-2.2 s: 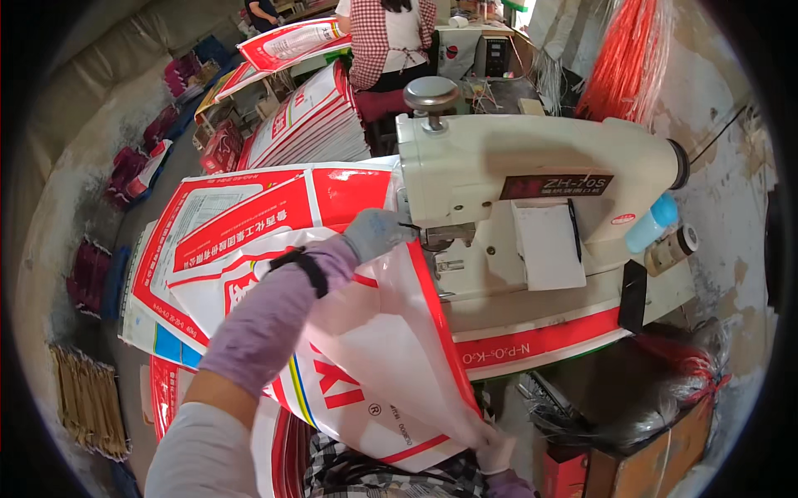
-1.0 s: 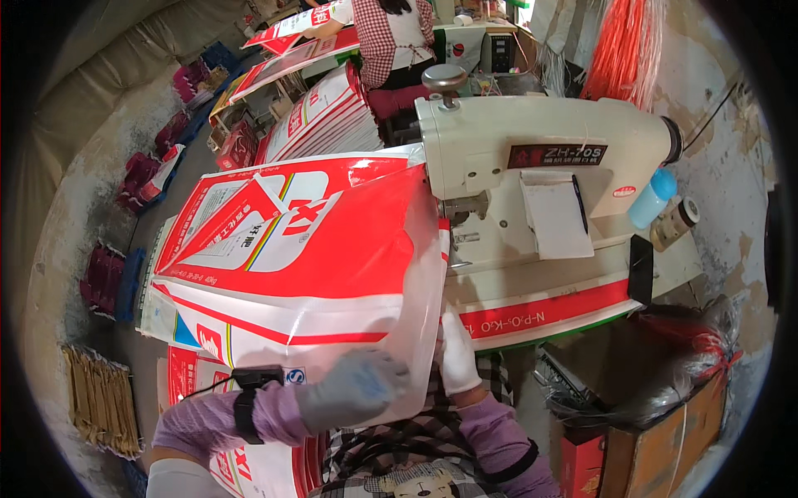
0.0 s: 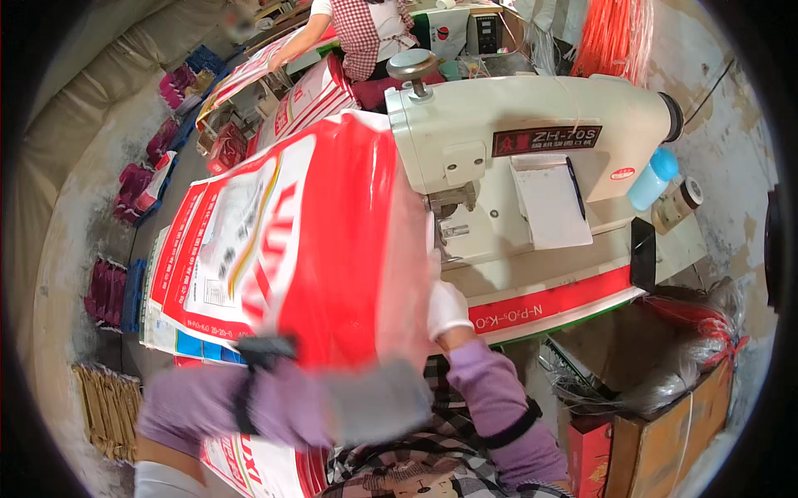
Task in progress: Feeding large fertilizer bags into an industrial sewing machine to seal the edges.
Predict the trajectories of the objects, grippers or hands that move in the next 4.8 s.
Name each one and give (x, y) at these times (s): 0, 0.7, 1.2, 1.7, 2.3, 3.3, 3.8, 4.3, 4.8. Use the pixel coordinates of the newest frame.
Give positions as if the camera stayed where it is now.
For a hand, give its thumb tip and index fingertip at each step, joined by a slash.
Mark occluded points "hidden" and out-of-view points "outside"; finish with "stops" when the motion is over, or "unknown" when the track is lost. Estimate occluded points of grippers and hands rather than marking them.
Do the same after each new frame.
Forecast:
red and white LUXI fertilizer bag: (305, 243) (332, 255) (262, 263) (277, 291) (284, 296) (238, 299) (203, 445) (201, 418) (201, 418)
red and white LUXI fertilizer bag: (187, 249) (187, 249) (187, 249) (187, 249) (187, 249) (187, 249) (187, 249) (187, 249) (250, 274)
left hand: (385, 417)/(377, 405) (251, 211)/(279, 147) (86, 306)/(86, 294) (442, 335)/(449, 290) (356, 442)/(345, 408) (187, 398)/(200, 394) outside (323, 428)/(300, 410) (352, 321)/(353, 316)
right hand: (419, 297)/(422, 284) (424, 293)/(431, 273) (358, 407)/(362, 390) (376, 427)/(377, 415) (447, 400)/(444, 394) (304, 400)/(303, 381) (287, 395)/(274, 382) (356, 410)/(354, 402) (375, 318)/(376, 314)

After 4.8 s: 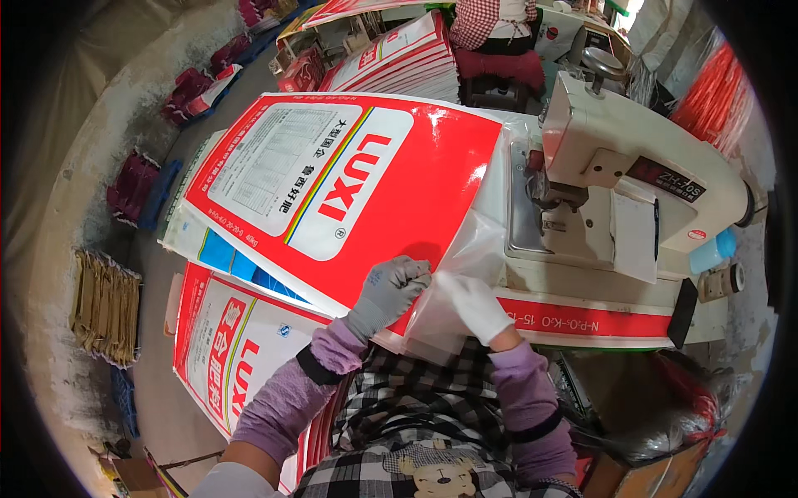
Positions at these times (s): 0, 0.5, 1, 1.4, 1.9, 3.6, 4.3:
red and white LUXI fertilizer bag: (343, 193) (343, 205) (281, 239) (276, 193) (349, 185) (346, 195) (548, 252)
left hand: (426, 278)/(428, 273) (441, 288)/(448, 277) (393, 253)/(405, 250) (386, 279)/(386, 294) (332, 346)/(326, 337) (318, 73)/(310, 47) (492, 187)/(510, 189)
right hand: (452, 282)/(449, 278) (439, 271)/(441, 289) (399, 286)/(408, 278) (388, 330)/(386, 319) (369, 304)/(373, 302) (450, 325)/(453, 298) (512, 435)/(517, 414)

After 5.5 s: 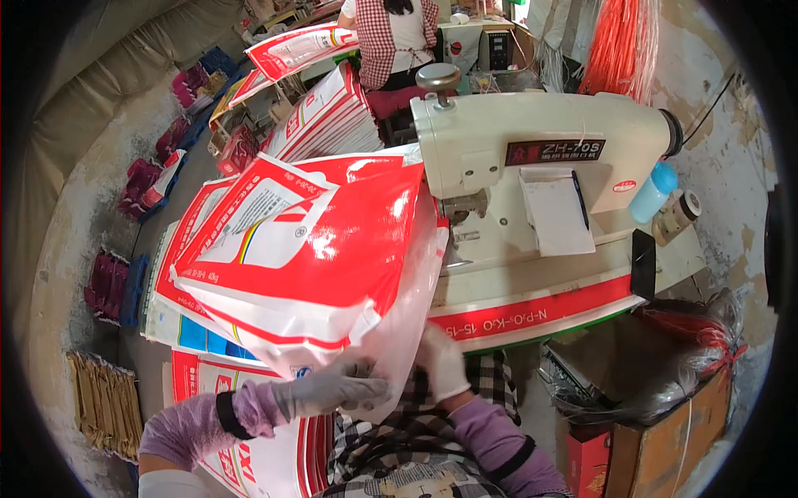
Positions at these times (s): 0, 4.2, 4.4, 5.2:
red and white LUXI fertilizer bag: (312, 261) (265, 244) (253, 280) (215, 384)
left hand: (386, 387)/(387, 394) (184, 321)/(204, 313) (224, 412)/(232, 408) (296, 426)/(280, 414)
right hand: (411, 343)/(403, 330) (322, 376)/(321, 355) (361, 279)/(372, 241) (345, 407)/(344, 400)

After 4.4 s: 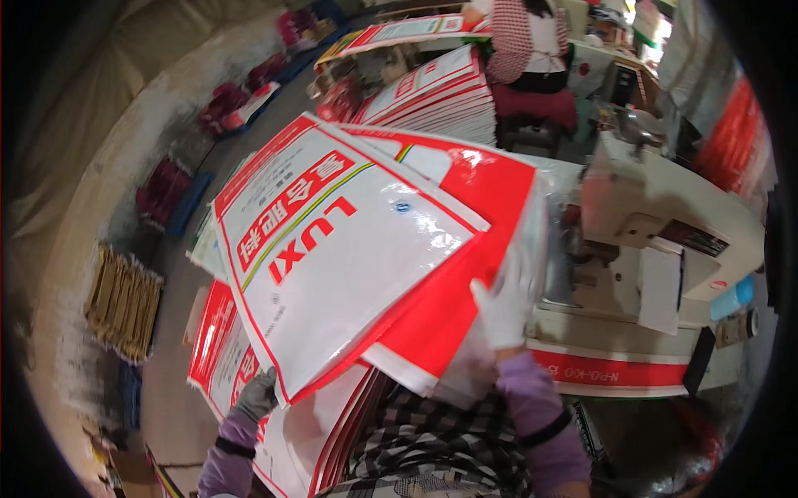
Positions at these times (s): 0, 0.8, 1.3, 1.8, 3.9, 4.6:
red and white LUXI fertilizer bag: (330, 249) (283, 402) stops
red and white LUXI fertilizer bag: (455, 237) (455, 237) (385, 235) (368, 252) (342, 271) (417, 282)
left hand: (241, 371)/(252, 369) (327, 417)/(312, 399) (461, 330)/(459, 329) (463, 329)/(470, 318) (264, 402)/(253, 395) (434, 157)/(443, 152)
right hand: (456, 285)/(482, 250) (375, 401)/(376, 392) (467, 330)/(479, 336) (463, 318)/(454, 334) (520, 290)/(521, 283) (515, 397)/(519, 379)

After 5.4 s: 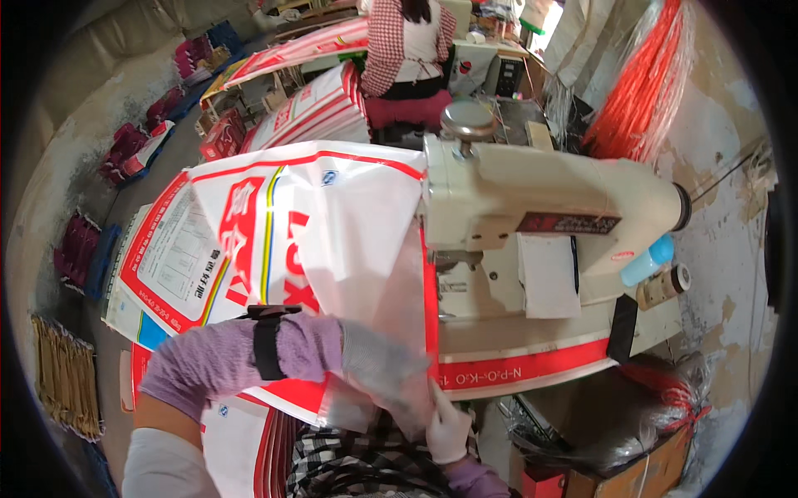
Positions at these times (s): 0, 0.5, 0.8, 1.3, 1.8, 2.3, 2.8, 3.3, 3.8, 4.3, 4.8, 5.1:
red and white LUXI fertilizer bag: (318, 255) (302, 309) (310, 351) (336, 352) (335, 308) (353, 326) (311, 268) (276, 190) (280, 318) (283, 343) (304, 301) (304, 264)
left hand: (388, 304)/(392, 285) (360, 440)/(368, 427) (377, 435)/(377, 420) (376, 475)/(385, 458) (373, 446)/(368, 445) (400, 461)/(400, 456) (295, 371)/(286, 285) (93, 93)/(102, 76) (251, 381)/(261, 332) (416, 313)/(424, 282) (261, 426)/(223, 381) (196, 339)/(199, 320)
right hand: (435, 406)/(435, 384) (374, 390)/(367, 376) (397, 378)/(394, 356) (399, 413)/(419, 378) (429, 312)/(426, 311) (407, 387)/(434, 343) (421, 320)/(431, 299) (390, 349)/(379, 346) (370, 432)/(377, 426) (381, 437)/(399, 445) (407, 405)/(418, 405) (381, 408)/(386, 394)

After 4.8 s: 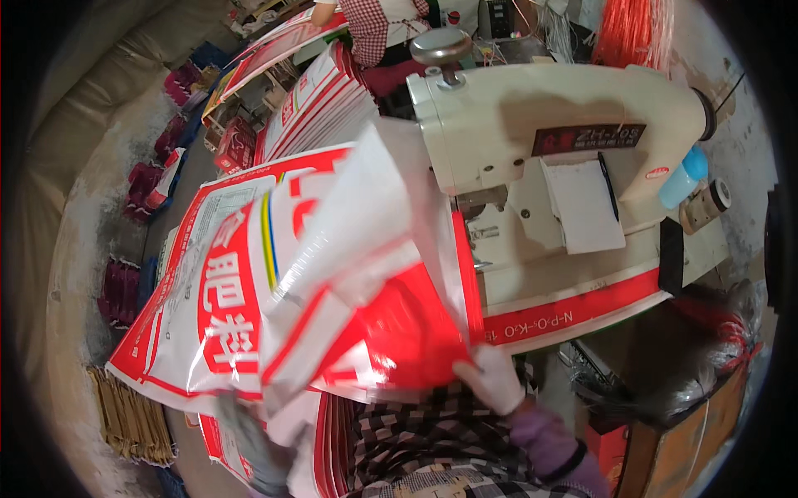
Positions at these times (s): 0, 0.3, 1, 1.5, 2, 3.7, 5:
red and white LUXI fertilizer bag: (312, 286) (317, 249) (199, 369) (238, 455) (203, 446) stops
red and white LUXI fertilizer bag: (231, 199) (231, 199) (231, 199) (231, 199) (265, 279) (272, 290) (287, 301)
left hand: (306, 420)/(257, 384) (238, 349)/(237, 330) (232, 483)/(233, 475) outside (382, 375)/(367, 360) (304, 423)/(299, 417) (200, 197)/(199, 181)
right hand: (451, 373)/(463, 371) (423, 381)/(427, 365) (319, 346)/(325, 341) (350, 389)/(339, 380) (375, 436)/(373, 426) (353, 328)/(351, 317) (392, 383)/(387, 365)

